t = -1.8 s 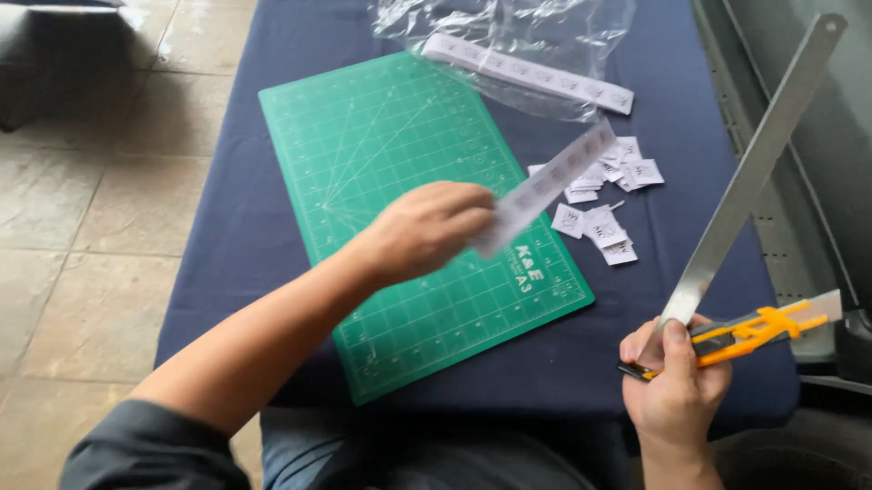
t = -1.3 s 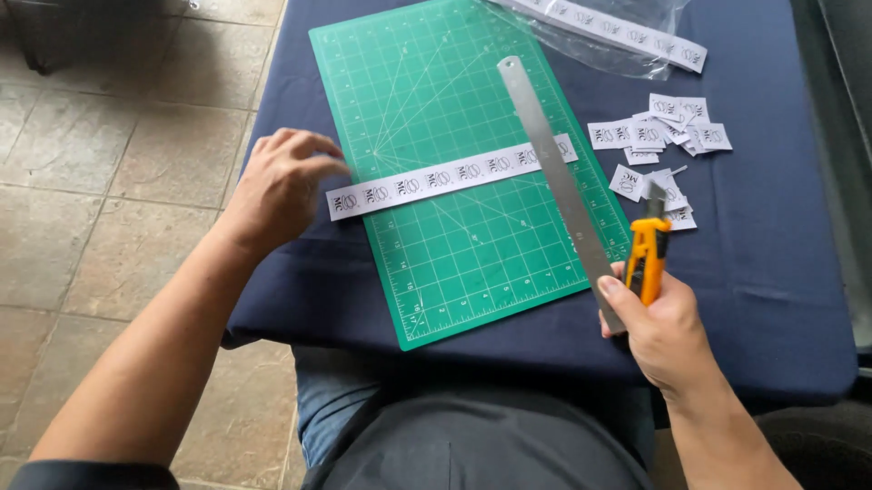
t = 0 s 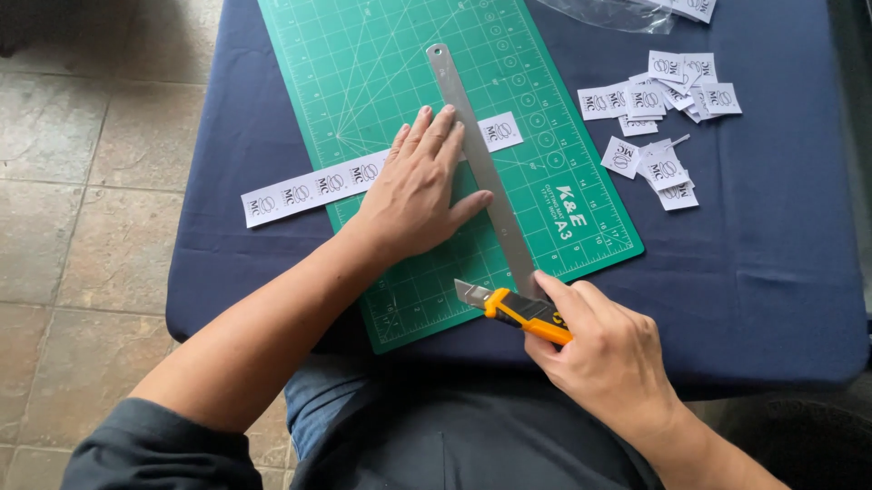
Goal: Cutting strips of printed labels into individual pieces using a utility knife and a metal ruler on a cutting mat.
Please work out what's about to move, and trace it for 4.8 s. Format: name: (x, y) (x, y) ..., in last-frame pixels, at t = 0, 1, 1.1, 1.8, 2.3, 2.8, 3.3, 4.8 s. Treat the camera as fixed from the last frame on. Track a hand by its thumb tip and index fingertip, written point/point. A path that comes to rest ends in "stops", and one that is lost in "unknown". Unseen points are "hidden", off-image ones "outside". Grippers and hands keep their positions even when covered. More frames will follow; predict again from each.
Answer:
yellow utility knife: (523, 313) (511, 320) (511, 320) (513, 322) (513, 321) (511, 323) (509, 323) (557, 233)
strip of printed labels: (383, 167) (351, 184) (352, 184) (354, 181) (354, 181) (354, 182) (353, 184) (345, 183)
right hand: (540, 327)/(538, 275) (531, 326)/(531, 284) (536, 325)/(532, 283) (535, 317)/(532, 282) (540, 323)/(531, 282) (539, 324)/(532, 281) (538, 325)/(532, 281) (557, 262)/(567, 206)

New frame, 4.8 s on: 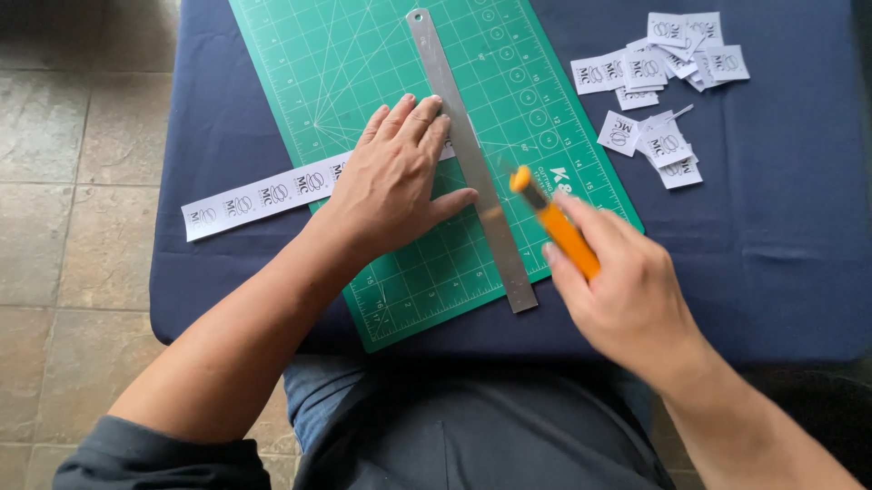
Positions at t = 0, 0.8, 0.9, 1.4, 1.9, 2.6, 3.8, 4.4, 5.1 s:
yellow utility knife: (552, 220) (495, 156) (494, 155) (511, 197) (538, 213) (498, 292) stops
left hand: (478, 196)/(448, 113) (481, 198)/(448, 113) (482, 196)/(449, 113) (486, 198)/(452, 110) (440, 180)/(424, 122) (451, 169)/(440, 129) (473, 189)/(449, 127) stops
right hand: (553, 251)/(561, 192) (504, 190)/(493, 128) (504, 190)/(491, 125) (527, 238)/(514, 167) (545, 246)/(564, 208) (486, 304)/(509, 263) (516, 307)/(512, 258) stops

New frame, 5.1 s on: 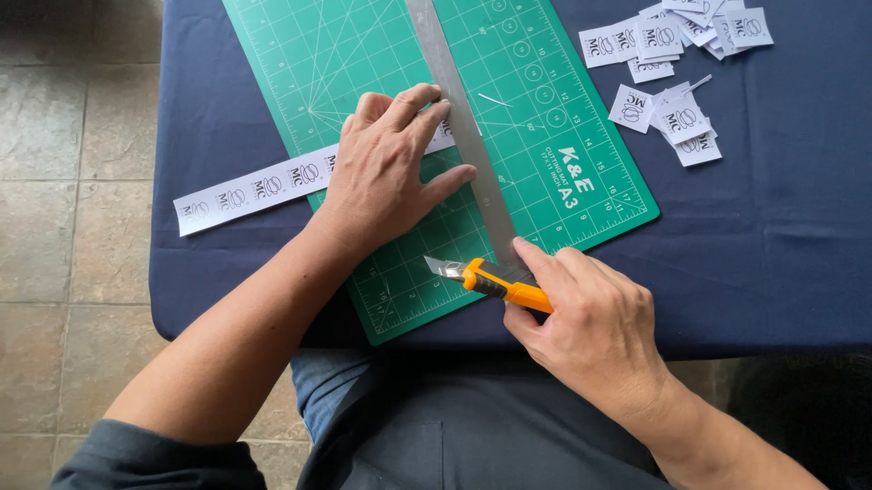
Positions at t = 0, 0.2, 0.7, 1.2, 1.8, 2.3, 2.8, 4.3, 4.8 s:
yellow utility knife: (503, 287) (503, 287) (523, 254) (503, 147) (494, 146) (506, 182) (550, 181) (635, 289) (535, 263)
strip of printed labels: (328, 166) (328, 166) (328, 166) (328, 166) (328, 166) (328, 166) (328, 166) (328, 166) (360, 145)
left hand: (474, 173)/(448, 108) (475, 174)/(447, 109) (475, 174)/(444, 117) (478, 173)/(438, 118) (477, 170)/(436, 142) (479, 169)/(437, 163) (479, 169)/(436, 130) (490, 191)/(469, 152) (462, 214)/(425, 125)
right hand: (523, 296)/(518, 245) (523, 297)/(518, 244) (523, 280)/(528, 227) (514, 187)/(500, 114) (505, 187)/(489, 118) (522, 226)/(505, 155) (557, 223)/(547, 143) (588, 301)/(610, 288) (517, 285)/(546, 251)

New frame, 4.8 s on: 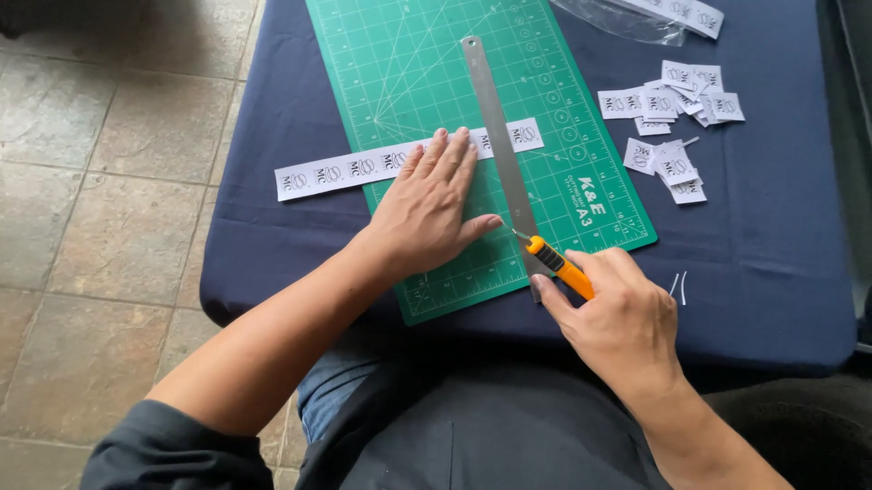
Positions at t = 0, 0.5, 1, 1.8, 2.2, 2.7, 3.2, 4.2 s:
yellow utility knife: (560, 267) (539, 290) (538, 297) (535, 302) (536, 302) (536, 300) (537, 301) (530, 159)
left hand: (501, 219)/(476, 145) (496, 218)/(474, 145) (515, 198)/(489, 129) (512, 196)/(492, 127) (512, 196)/(492, 128) (502, 176)/(466, 87) (508, 190)/(492, 132) (508, 191)/(489, 136)
right hand: (543, 284)/(569, 257) (533, 299)/(553, 265) (556, 301)/(553, 263) (557, 305)/(550, 265) (555, 305)/(549, 264) (549, 301)/(549, 264) (549, 298)/(549, 265) (537, 185)/(530, 142)

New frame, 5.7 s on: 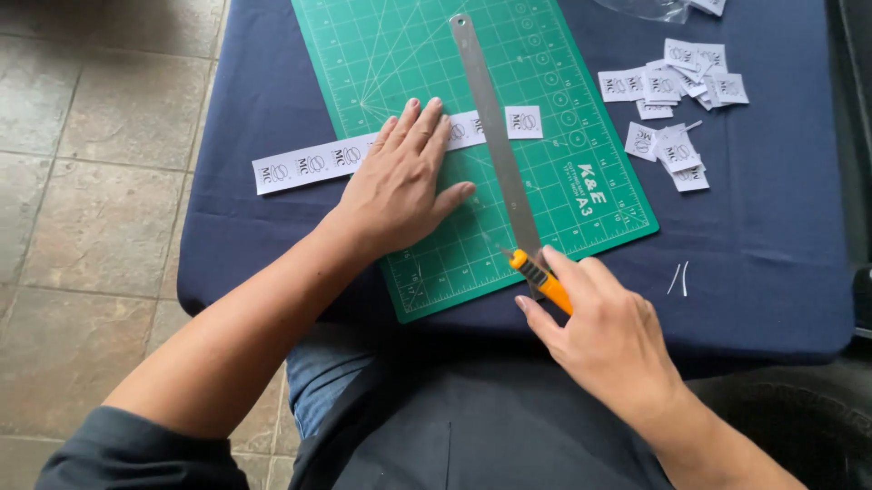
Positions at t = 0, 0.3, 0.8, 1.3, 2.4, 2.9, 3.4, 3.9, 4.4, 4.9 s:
steel ruler: (500, 151) (469, 156) (467, 154) (467, 152) (467, 160) (467, 160) (467, 160) (467, 160) (464, 160) (439, 168)
yellow utility knife: (542, 280) (514, 297) (513, 298) (512, 298) (498, 151) (489, 153) (490, 160) (505, 185) (500, 293) (483, 307)
left hand: (475, 186)/(449, 115) (476, 189)/(450, 114) (471, 192)/(448, 117) (472, 192)/(448, 118) (476, 191)/(450, 116) (475, 191)/(450, 116) (475, 191)/(450, 115) (477, 191)/(450, 115) (444, 197)/(415, 120) (445, 198)/(418, 119)
right hand: (525, 305)/(547, 250) (518, 312)/(518, 265) (512, 311)/(515, 265) (513, 310)/(517, 266) (507, 178)/(497, 120) (504, 177)/(486, 123) (513, 188)/(492, 148) (525, 216)/(502, 157) (497, 310)/(509, 260) (482, 325)/(490, 267)

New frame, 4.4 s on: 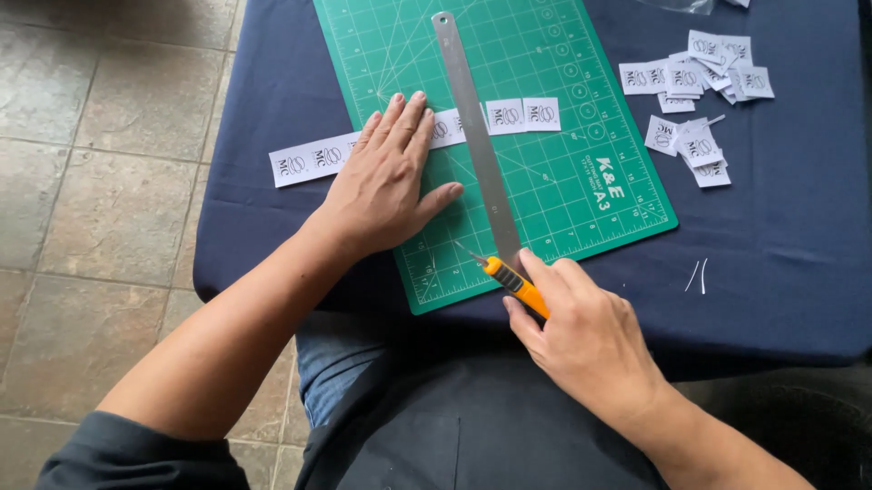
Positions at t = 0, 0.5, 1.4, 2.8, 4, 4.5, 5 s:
steel ruler: (481, 152) (456, 160) (450, 160) (450, 163) (450, 163) (450, 163) (490, 158)
yellow utility knife: (515, 286) (498, 300) (494, 302) (471, 149) (472, 173) (570, 174) (676, 218)
square printed label: (541, 114) (541, 114) (541, 114) (541, 114) (541, 114) (541, 114) (617, 96)
square printed label: (505, 117) (505, 117) (505, 117) (505, 117) (505, 117) (505, 117) (605, 116)
left hand: (461, 188)/(432, 111) (461, 189)/(435, 110) (453, 189)/(429, 113) (455, 190)/(431, 114) (459, 188)/(432, 111) (463, 184)/(440, 97) (610, 174)/(601, 103)
right hand: (511, 304)/(525, 253) (496, 318)/(505, 260) (491, 319)/(496, 262) (483, 181)/(472, 123) (485, 209)/(477, 151) (567, 206)/(579, 137) (661, 250)/(691, 199)

